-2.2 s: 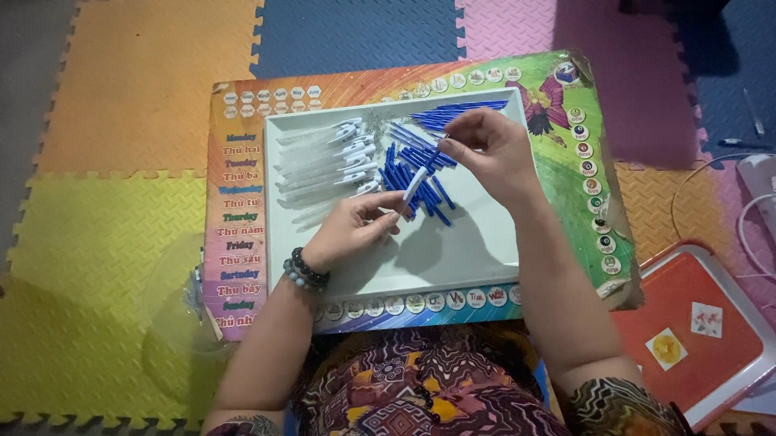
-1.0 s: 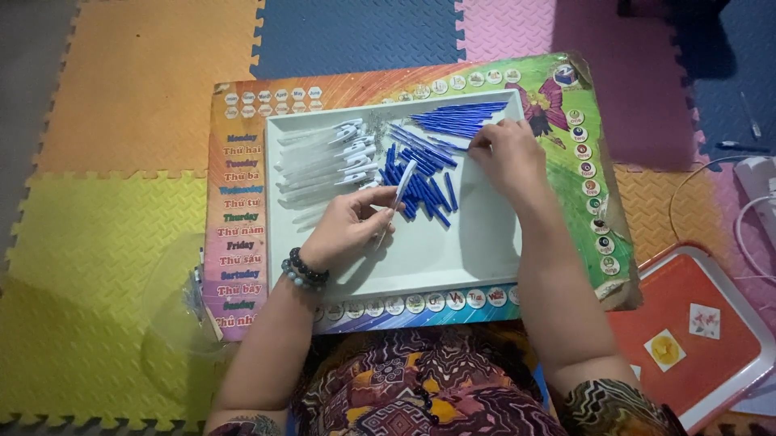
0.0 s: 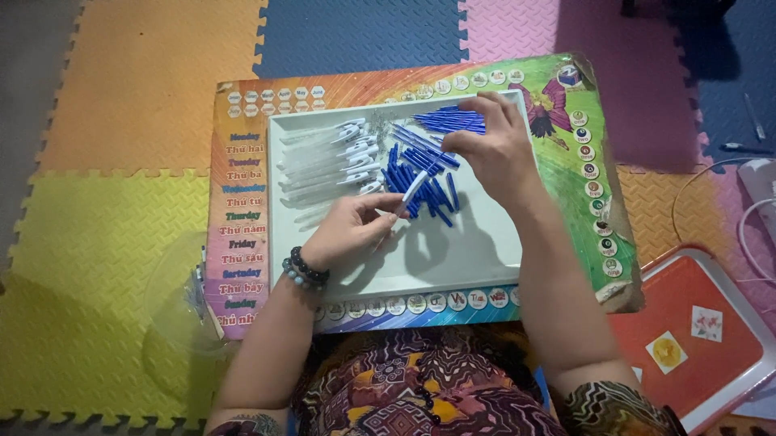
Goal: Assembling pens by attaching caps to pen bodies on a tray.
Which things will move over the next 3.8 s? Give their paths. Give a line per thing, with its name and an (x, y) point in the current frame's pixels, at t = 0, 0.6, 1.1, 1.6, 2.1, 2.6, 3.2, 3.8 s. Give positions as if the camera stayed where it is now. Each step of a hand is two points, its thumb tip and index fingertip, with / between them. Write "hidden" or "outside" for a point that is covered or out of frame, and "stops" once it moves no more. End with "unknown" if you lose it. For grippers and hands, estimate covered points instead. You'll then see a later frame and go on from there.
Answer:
blue pen cap piece: hidden (455, 197) (446, 157) (435, 146) (427, 157) (425, 157) (424, 161) hidden
left hand: (391, 222)/(405, 198) (389, 207)/(397, 181) (393, 213)/(402, 188) (396, 218)/(407, 194) (396, 218)/(407, 194) (391, 214)/(401, 190) stops
right hand: (444, 139)/(436, 139) (450, 187)/(458, 185) (444, 144)/(451, 116) (447, 136)/(448, 121) (439, 144)/(437, 134) (436, 147)/(431, 140) (427, 157)/(424, 158) (428, 162)/(425, 160)

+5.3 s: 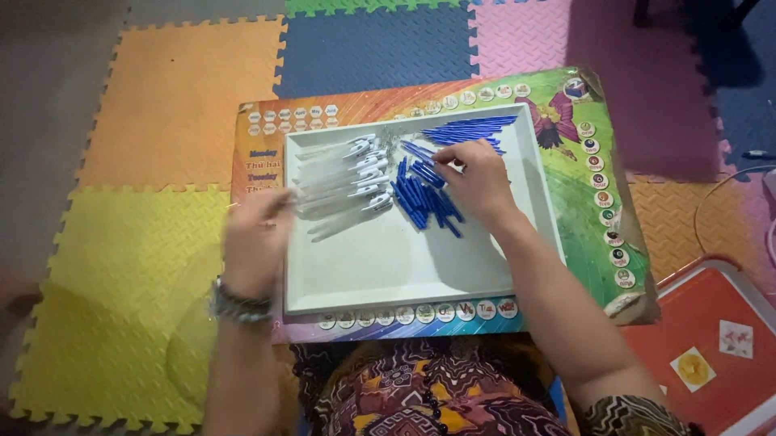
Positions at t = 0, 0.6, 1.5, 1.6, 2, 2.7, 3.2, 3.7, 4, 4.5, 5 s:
clear pen barrel with white clip: hidden hidden (422, 214) (423, 212) (420, 211) (406, 215) (404, 246) (411, 250) (411, 250) (409, 233) (411, 225)
thin blue ink refill: hidden hidden hidden hidden hidden (466, 159) (445, 177) (445, 187) (437, 195) hidden hidden
left hand: (289, 210)/(295, 193) (341, 199)/(346, 184) (423, 227)/(423, 177) (421, 227)/(423, 176) (420, 224)/(421, 175) (408, 214)/(404, 163) (409, 238)/(423, 187) (416, 242)/(430, 195) (415, 242)/(430, 195) (411, 232)/(416, 175) (412, 222)/(413, 168)
right hand: (439, 166)/(437, 160) (447, 151)/(456, 137) (435, 167)/(440, 160) (431, 170)/(435, 164) (444, 158)/(443, 158) (489, 178)/(489, 175) (464, 159)/(462, 157) (459, 161)/(447, 163) (440, 189)/(432, 180) (470, 220)/(461, 210) (459, 177)/(462, 160)

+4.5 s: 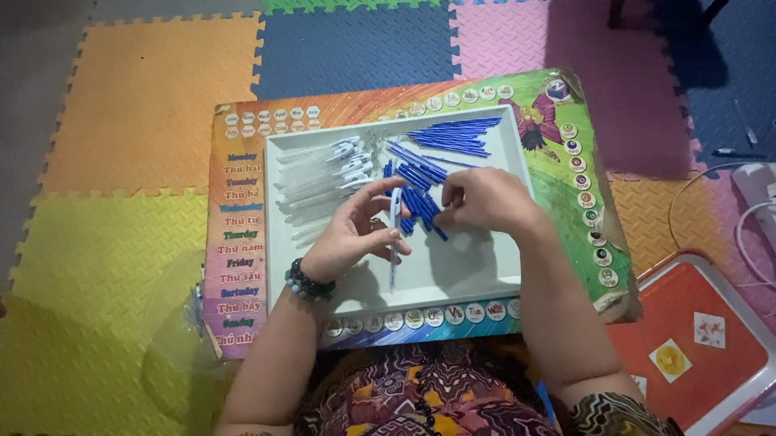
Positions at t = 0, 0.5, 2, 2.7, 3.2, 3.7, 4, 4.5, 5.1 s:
clear pen barrel with white clip: (394, 236) (395, 228) (402, 242) (404, 233) (410, 234) (408, 232) (407, 229) (407, 213) (408, 205)
blue pen cap piece: hidden (442, 172) (422, 191) (418, 187) (416, 202) (415, 198) (415, 190) hidden hidden
left hand: (396, 235)/(399, 177) (396, 225)/(396, 170) (402, 242)/(413, 200) (402, 238)/(410, 195) (407, 244)/(415, 207) (408, 238)/(418, 204) (407, 236)/(415, 197) (402, 225)/(412, 198) (399, 223)/(409, 206)
right hand: (454, 221)/(445, 212) (442, 178)/(446, 162) (424, 180)/(426, 167) (426, 173)/(421, 162) (424, 197)/(411, 183) (421, 191)/(414, 177) (423, 183)/(410, 172) (432, 162)/(424, 159) (436, 156)/(431, 161)

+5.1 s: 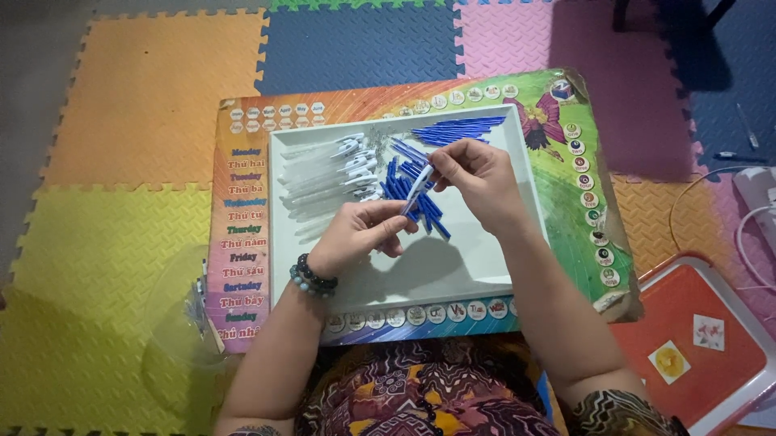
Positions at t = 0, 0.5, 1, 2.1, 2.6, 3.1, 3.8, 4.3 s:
clear pen barrel with white clip: (410, 203) (410, 205) (409, 204) (177, 259) hidden hidden hidden hidden
clear pen barrel with white clip: hidden hidden hidden (346, 222) (346, 222) (349, 217) (403, 216) (402, 216)
left hand: (401, 222)/(411, 205) (399, 223)/(412, 209) (401, 225)/(410, 209) (190, 283)/(171, 262) (172, 258)/(159, 240) (346, 225)/(347, 211) (400, 222)/(404, 187) (401, 223)/(404, 187)
right hand: (439, 155)/(434, 160) (437, 160)/(429, 162) (432, 159)/(433, 170) (425, 183)/(426, 182) (432, 182)/(434, 178) (432, 171)/(425, 158) (421, 165)/(423, 160) (417, 172)/(419, 169)

